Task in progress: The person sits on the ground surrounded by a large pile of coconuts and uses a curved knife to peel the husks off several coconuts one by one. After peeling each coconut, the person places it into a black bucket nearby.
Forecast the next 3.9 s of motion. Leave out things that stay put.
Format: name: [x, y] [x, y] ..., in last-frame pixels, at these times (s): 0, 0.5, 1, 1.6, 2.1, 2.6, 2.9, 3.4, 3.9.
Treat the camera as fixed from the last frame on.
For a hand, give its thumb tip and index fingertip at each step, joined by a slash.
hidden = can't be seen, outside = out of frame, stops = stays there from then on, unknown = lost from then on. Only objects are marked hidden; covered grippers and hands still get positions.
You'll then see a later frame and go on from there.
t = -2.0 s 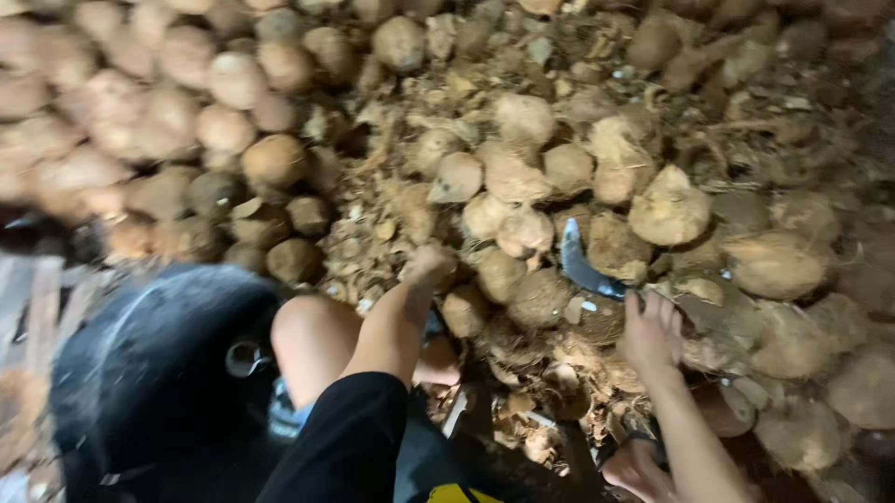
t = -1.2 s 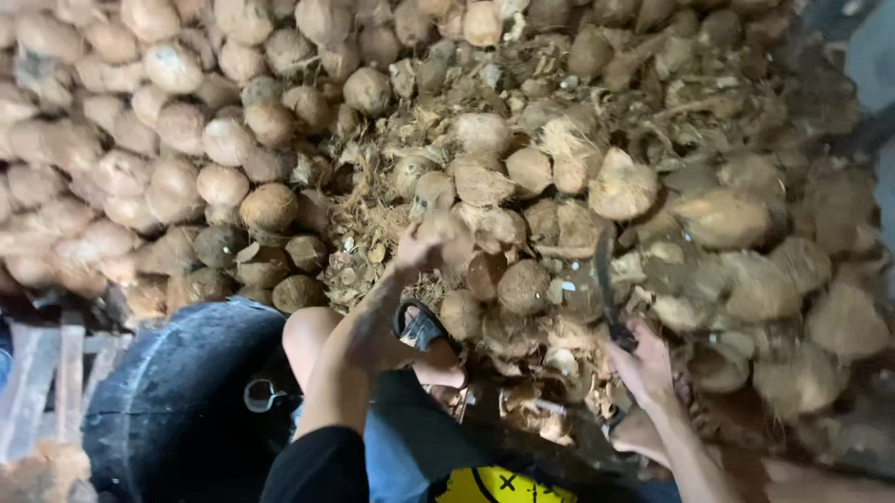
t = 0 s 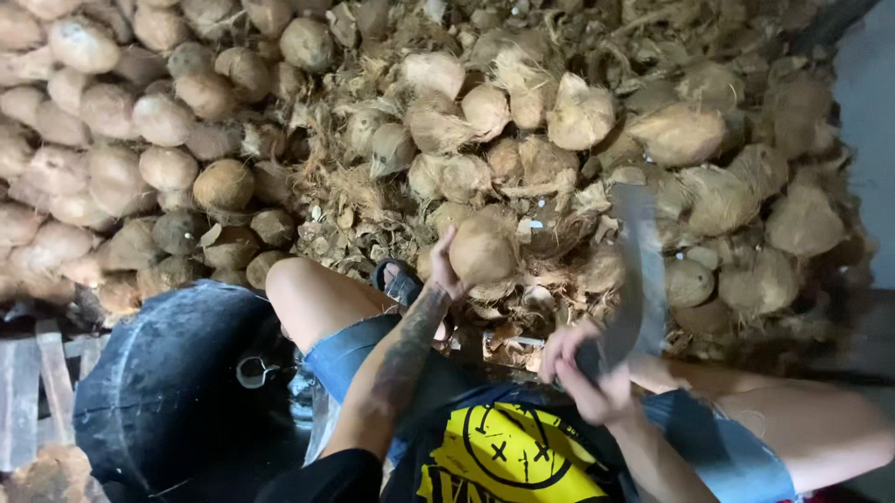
curved knife with dark handle: [632, 296] [511, 309] [565, 313] [525, 313] [538, 308] [508, 311] [523, 326] [567, 295] [543, 294]
left hand: [454, 229]/[481, 228] [458, 234]/[478, 233] [441, 220]/[474, 217] [458, 233]/[482, 240] [461, 232]/[480, 234] [467, 243]/[488, 247] [465, 239]/[485, 243] [444, 234]/[469, 234] [432, 232]/[463, 228]
right hand: [555, 364]/[565, 371] [527, 379]/[533, 380] [548, 361]/[554, 387] [528, 378]/[540, 401] [535, 366]/[549, 384] [514, 372]/[531, 376] [519, 376]/[520, 356] [537, 355]/[542, 354] [543, 360]/[543, 365]

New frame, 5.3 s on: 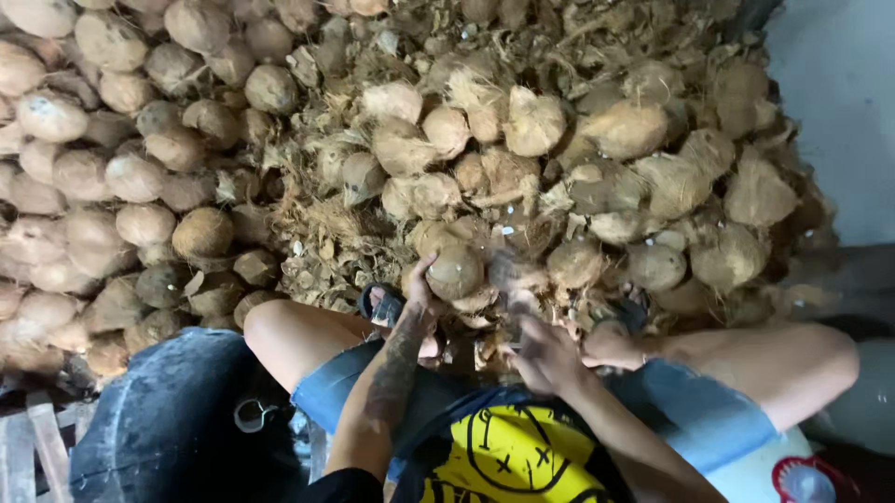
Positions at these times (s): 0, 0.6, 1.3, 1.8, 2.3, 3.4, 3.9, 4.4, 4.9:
curved knife with dark handle: [505, 298] [500, 306] [504, 305] [524, 343] [536, 313] [521, 313] [509, 310] [494, 312] [491, 307]
left hand: [435, 249]/[452, 252] [431, 250]/[454, 247] [441, 254]/[458, 254] [452, 255]/[473, 256] [436, 245]/[459, 253] [429, 240]/[452, 245] stops
right hand: [512, 353]/[516, 355] [503, 349]/[511, 337] [512, 365]/[534, 377] [511, 397]/[516, 410] [529, 357]/[538, 369] [520, 357]/[534, 367] [512, 352]/[524, 355] [502, 360]/[517, 366] [514, 360]/[519, 362]

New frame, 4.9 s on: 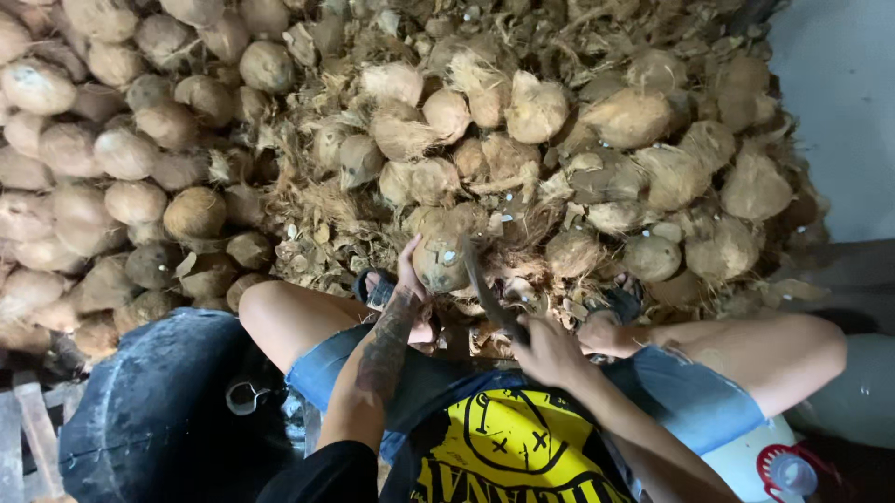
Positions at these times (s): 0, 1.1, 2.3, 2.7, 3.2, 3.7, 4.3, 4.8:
round brown coconut: [443, 261] [457, 266] [463, 258] [454, 248] [455, 256] [457, 254] [456, 258] [449, 250]
curved knife with dark handle: [488, 298] [499, 303] [520, 283] [516, 312] [505, 303] [495, 292] [520, 309] [522, 315]
left hand: [423, 236]/[448, 236] [445, 239]/[461, 235] [445, 241]/[463, 236] [431, 238]/[452, 238] [438, 233]/[457, 240] [435, 231]/[459, 236] [428, 230]/[453, 234] [422, 234]/[444, 230]
right hand: [509, 351]/[514, 353] [510, 356]/[518, 344] [526, 340]/[531, 349] [508, 348]/[511, 360] [505, 356]/[520, 364] [510, 348]/[516, 341] [513, 353]/[525, 377] [508, 350]/[519, 374]

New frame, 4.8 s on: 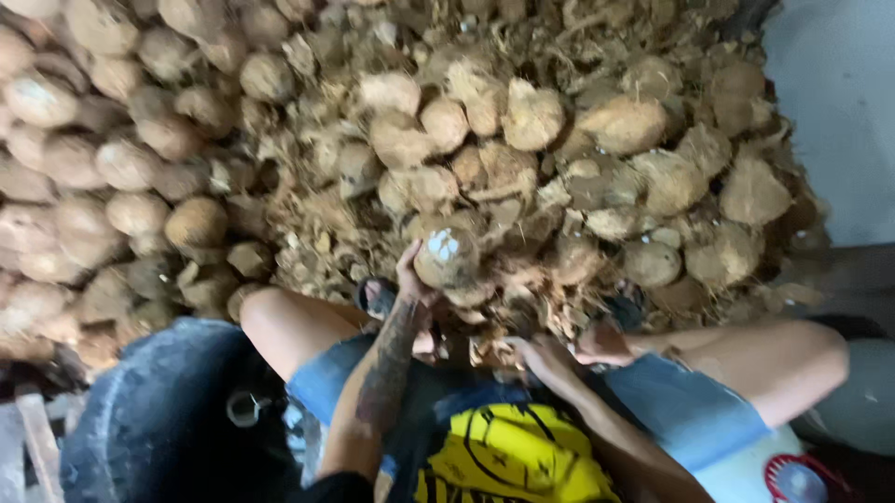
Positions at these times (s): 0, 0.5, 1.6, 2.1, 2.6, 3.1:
curved knife with dark handle: [520, 321] [511, 318] [509, 305] [505, 293] [507, 297] [501, 314]
left hand: [418, 243]/[440, 239] [423, 241]/[443, 239] [434, 239]/[456, 245] [435, 238]/[458, 243] [437, 235]/[462, 238] [445, 239]/[460, 245]
right hand: [507, 358]/[518, 381] [501, 355]/[513, 374] [514, 357]/[524, 360] [511, 356]/[528, 352] [514, 355]/[526, 353] [514, 364]/[523, 336]

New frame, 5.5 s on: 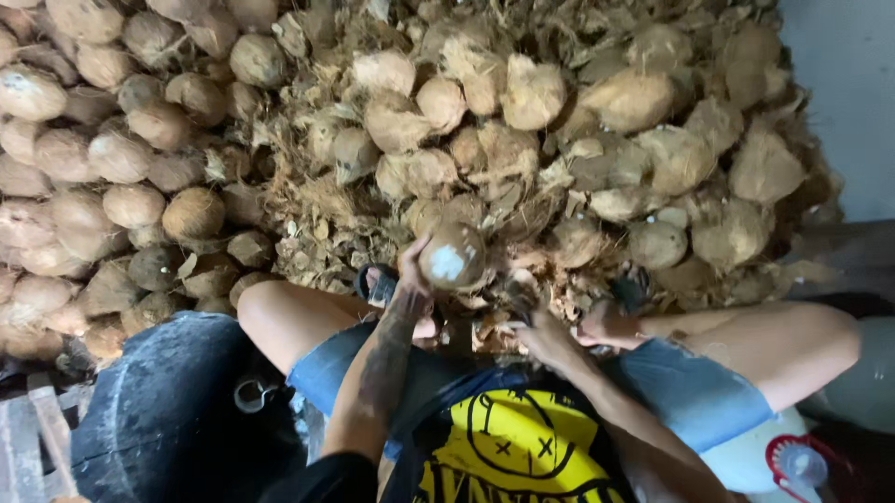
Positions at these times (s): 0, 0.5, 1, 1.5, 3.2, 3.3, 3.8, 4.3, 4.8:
curved knife with dark handle: [519, 303] [492, 286] [514, 282] [518, 308] [521, 301] [538, 299] [560, 334] [547, 307] [517, 298]
left hand: [427, 235]/[450, 234] [438, 238]/[462, 242] [422, 236]/[444, 229] [428, 234]/[449, 228] [437, 240]/[453, 238] [438, 240]/[460, 241] [425, 229]/[451, 231] [434, 236]/[453, 237] [448, 239]/[465, 250]
right hand: [522, 352]/[532, 356] [500, 342]/[515, 342] [495, 334]/[497, 345] [502, 338]/[524, 379] [522, 345]/[526, 358] [528, 347]/[534, 366] [535, 340]/[545, 356] [549, 344]/[549, 338] [534, 336]/[538, 341]

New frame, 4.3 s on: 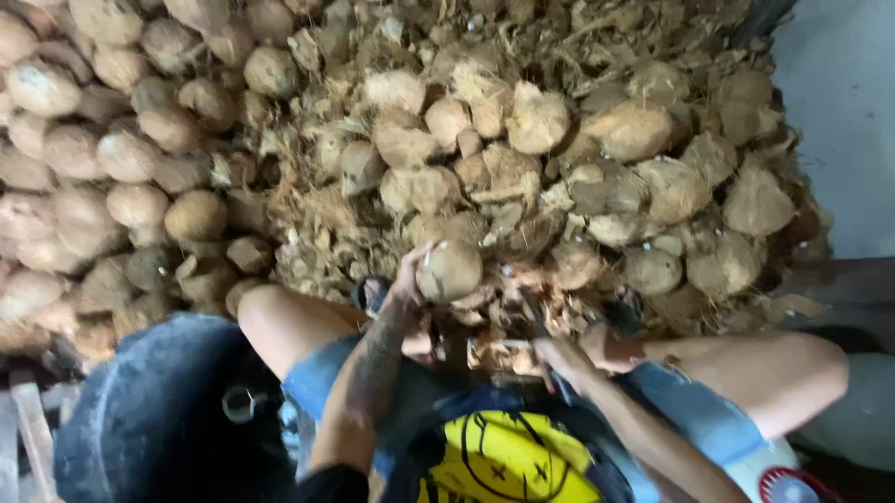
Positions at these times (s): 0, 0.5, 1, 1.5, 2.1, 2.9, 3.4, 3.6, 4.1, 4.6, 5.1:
round brown coconut: [449, 271] [454, 276] [449, 264] [454, 270] [455, 273] [455, 272] [452, 269] [454, 266] [445, 257] [463, 281] [449, 236]
curved knife with dark handle: [540, 326] [511, 315] [540, 316] [516, 323] [508, 315] [519, 332] [512, 324] [548, 290] [524, 305] [525, 336] [534, 302]
left hand: [432, 252]/[451, 253] [446, 255]/[462, 267] [424, 249]/[451, 241] [433, 251]/[454, 253] [440, 247]/[461, 252] [428, 243]/[450, 247] [424, 246]/[445, 245] [418, 243]/[447, 245] [415, 244]/[441, 244] [444, 259]/[460, 245] [420, 246]/[439, 212]
right hand: [540, 362]/[541, 357] [526, 354]/[530, 359] [500, 392]/[510, 418] [514, 360]/[523, 368] [492, 365]/[514, 361] [502, 356]/[519, 366] [509, 360]/[521, 373] [526, 347]/[532, 364] [517, 355]/[529, 372] [510, 366]/[519, 380] [505, 410]/[510, 422]

